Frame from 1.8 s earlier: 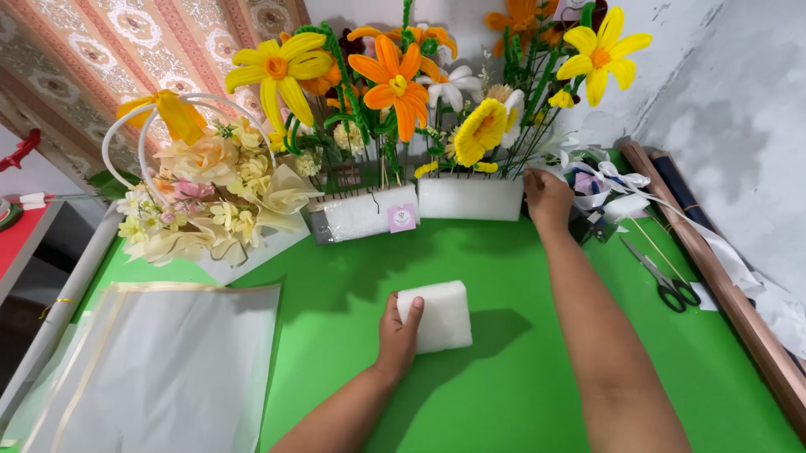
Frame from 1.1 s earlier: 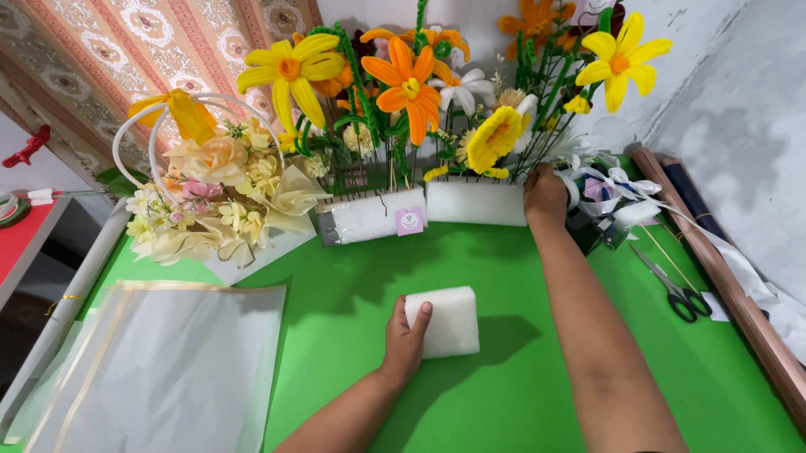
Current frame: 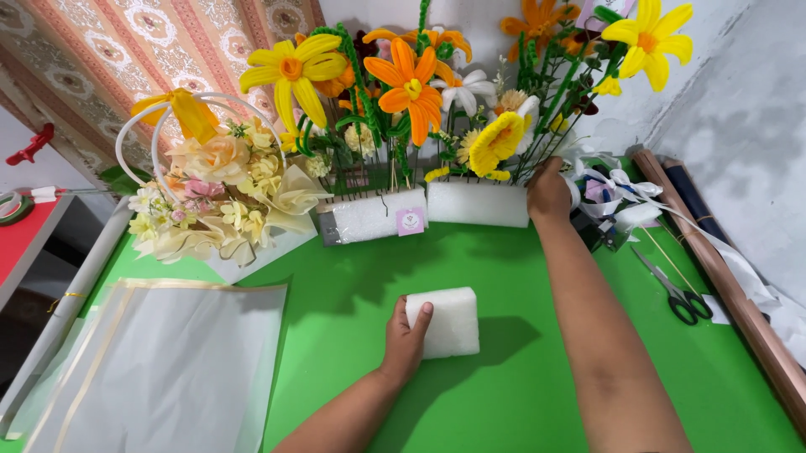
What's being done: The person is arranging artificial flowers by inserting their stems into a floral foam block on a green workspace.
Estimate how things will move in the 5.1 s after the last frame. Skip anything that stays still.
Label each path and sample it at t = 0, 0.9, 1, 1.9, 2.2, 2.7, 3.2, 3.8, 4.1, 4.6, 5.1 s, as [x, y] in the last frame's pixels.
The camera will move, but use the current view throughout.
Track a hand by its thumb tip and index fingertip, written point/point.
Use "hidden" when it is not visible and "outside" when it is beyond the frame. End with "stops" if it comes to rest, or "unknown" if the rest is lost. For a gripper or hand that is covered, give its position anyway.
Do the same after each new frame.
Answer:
small white foam block: [446, 322] [446, 323] [446, 323] [447, 322] [448, 323] [452, 326] [458, 364] [464, 364] stops
yellow pipe-cleaner flower with buds: [646, 43] [663, 6] [659, 4] [791, 75] [771, 170] [734, 212] [451, 134] [460, 129] [491, 138] [425, 130] [419, 154]
left hand: [428, 306]/[426, 307] [427, 307]/[425, 307] [428, 307]/[425, 307] [428, 305]/[426, 307] [429, 306]/[426, 307] [436, 312]/[430, 308] [462, 355]/[440, 340] stops
right hand: [541, 168]/[544, 169] [551, 153]/[557, 154] [551, 156]/[554, 160] [591, 163]/[590, 165] [615, 180]/[610, 181] [541, 260]/[543, 253] [445, 314]/[440, 307] [443, 306]/[437, 302] [444, 304]/[439, 303] [438, 306]/[433, 302] [441, 317]/[441, 322]

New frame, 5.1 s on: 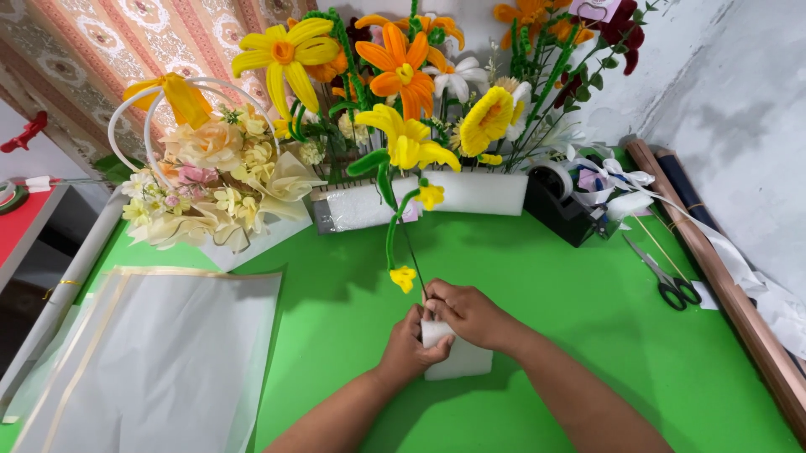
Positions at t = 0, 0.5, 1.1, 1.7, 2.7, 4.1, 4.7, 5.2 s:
small white foam block: [457, 351] [457, 350] [458, 352] [453, 351] [459, 351] [449, 352] [447, 339] [441, 330]
yellow pipe-cleaner flower with buds: [408, 141] [407, 150] [417, 160] [418, 150] [412, 182] [407, 219] [384, 214] [380, 221]
left hand: [450, 341]/[431, 326] [449, 340]/[436, 316] [450, 342]/[438, 318] [459, 356]/[436, 317] [453, 345]/[432, 308] [423, 318]/[425, 309] [417, 319]/[417, 315] [412, 311]/[412, 307]
right hand: [431, 304]/[431, 309] [426, 302]/[431, 309] [426, 302]/[436, 310] [426, 302]/[440, 312] [433, 294]/[435, 305] [424, 300]/[415, 301] [557, 188]/[552, 184] [597, 114]/[591, 111]

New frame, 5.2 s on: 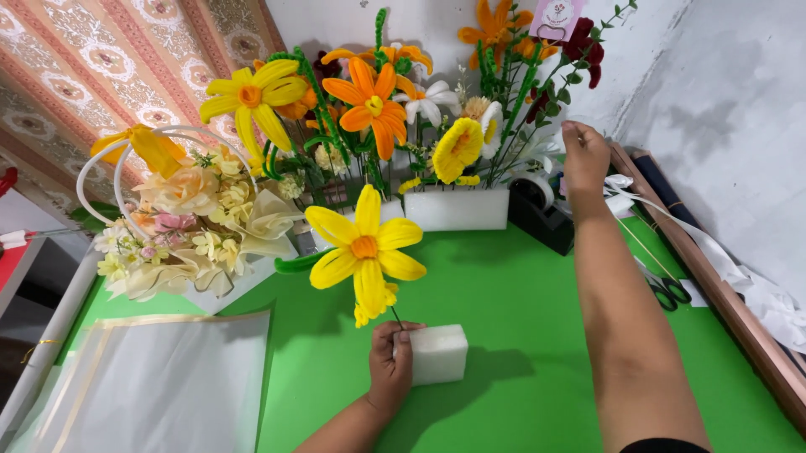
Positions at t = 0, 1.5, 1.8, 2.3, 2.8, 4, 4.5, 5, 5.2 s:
yellow pipe-cleaner flower with buds: [364, 248] [363, 234] stops
dark red pipe-cleaner flower: [581, 45] [581, 45] [581, 45] [581, 45] [584, 45] [613, 2] outside [729, 40] [685, 49]
green eucalyptus sprig: [573, 77] [573, 77] [573, 77] [573, 77] [573, 77] [634, 100] [654, 134] stops
right hand: [569, 124]/[562, 121] [511, 148]/[535, 133] [535, 154]/[536, 146] [498, 175]/[499, 171] [498, 169]/[499, 172] [550, 118]/[547, 125] [596, 94]/[592, 102] [591, 184]/[588, 183] [508, 263]/[505, 256]

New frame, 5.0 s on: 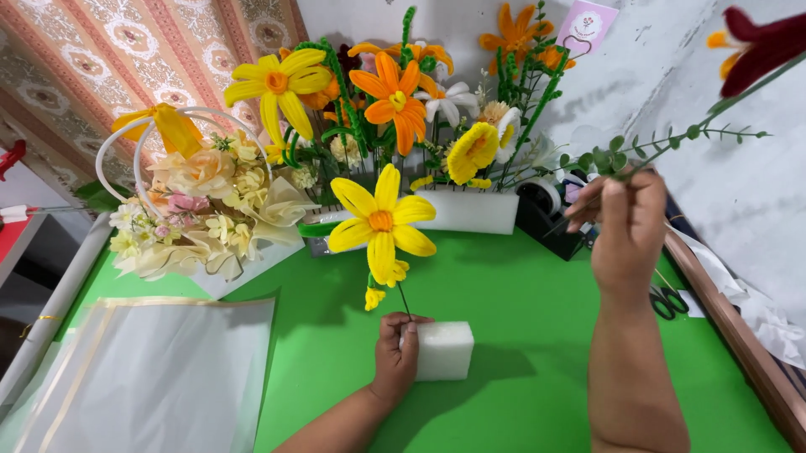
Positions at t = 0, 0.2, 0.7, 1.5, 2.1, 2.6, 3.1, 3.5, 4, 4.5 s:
yellow pipe-cleaner flower with buds: [380, 221] [378, 223] [365, 230] [375, 225] [373, 226] [370, 225] [367, 228] [345, 223] [364, 230] [369, 212]
dark red pipe-cleaner flower: [762, 53] [726, 55] [544, 161] [494, 175] [498, 149] [540, 166] [473, 149] [436, 187] [449, 204] [460, 189]
left hand: [413, 328]/[411, 324] [414, 330]/[412, 326] [412, 332]/[411, 329] [413, 330]/[412, 327] [413, 330]/[412, 327] [413, 329]/[411, 326] [413, 332]/[411, 328] [410, 330]/[408, 326] [419, 333]/[411, 329] [429, 336]/[415, 328]
right hand: [612, 186]/[608, 186] [525, 260]/[522, 254] [456, 308]/[452, 306] [443, 310]/[443, 302] [444, 305]/[443, 296] [448, 303]/[447, 298] [438, 307]/[441, 306] [432, 319]/[436, 319] [433, 323]/[448, 328] [496, 241]/[485, 242]

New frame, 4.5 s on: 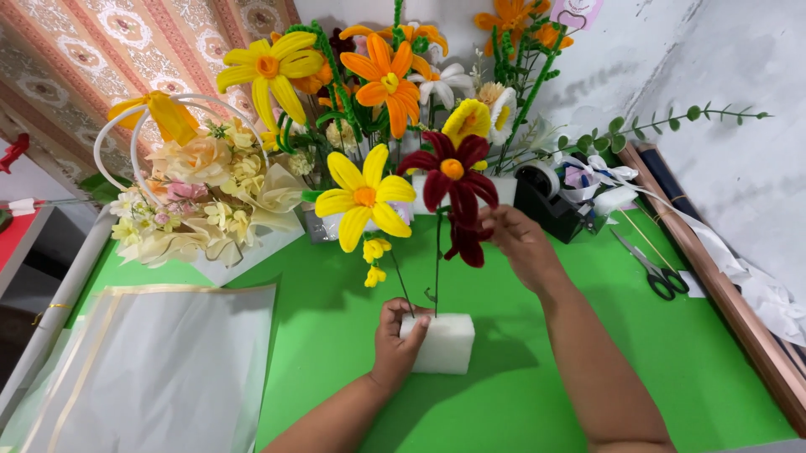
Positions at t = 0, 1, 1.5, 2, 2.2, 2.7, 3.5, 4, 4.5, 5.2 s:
yellow pipe-cleaner flower with buds: [364, 198] [368, 199] [358, 213] [359, 217] [359, 219] [360, 222] [372, 233] [361, 222] [364, 232] [359, 222]
dark red pipe-cleaner flower: [451, 171] [465, 174] [481, 176] [454, 172] [451, 167] [449, 170] [493, 191] [504, 196] [490, 191] [460, 179]
right hand: [489, 223]/[478, 224] [454, 232]/[456, 211] [447, 225]/[452, 201] [439, 222]/[435, 203] [444, 222]/[443, 205] [450, 212]/[434, 202] [477, 221]/[452, 176] [477, 201]/[443, 183] [456, 208]/[439, 197] [429, 228]/[417, 182]

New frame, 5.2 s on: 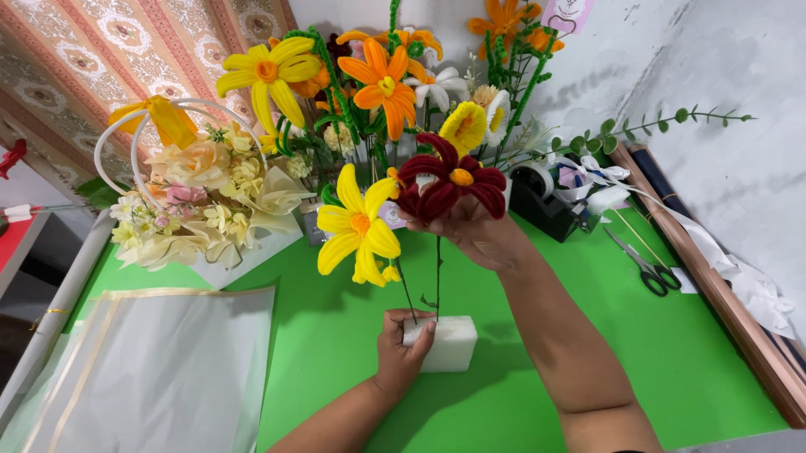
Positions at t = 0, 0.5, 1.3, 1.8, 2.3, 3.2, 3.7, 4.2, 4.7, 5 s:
yellow pipe-cleaner flower with buds: [359, 223] [352, 223] [344, 216] [344, 227] [331, 228] [350, 239] [335, 238] [337, 233] [328, 237] [321, 240]
dark red pipe-cleaner flower: [460, 179] [454, 172] [432, 174] [436, 182] [441, 182] [432, 186] [403, 202] [412, 191] [405, 192] [398, 198]
left hand: [432, 326]/[417, 320] [428, 322]/[413, 317] [413, 316]/[409, 316] [410, 318]/[408, 321] [405, 316]/[408, 317] [406, 315]/[409, 316] [405, 316]/[406, 314] [424, 319]/[406, 315] [422, 320]/[400, 317] [415, 317]/[396, 316]
right hand: [430, 226]/[417, 182] [441, 257]/[433, 218] [431, 302]/[427, 296] [429, 307]/[428, 299] [431, 306]/[429, 298] [428, 308]/[427, 298] [424, 312]/[427, 304] [425, 310]/[429, 303] [426, 302]/[421, 293] [447, 270]/[437, 268]

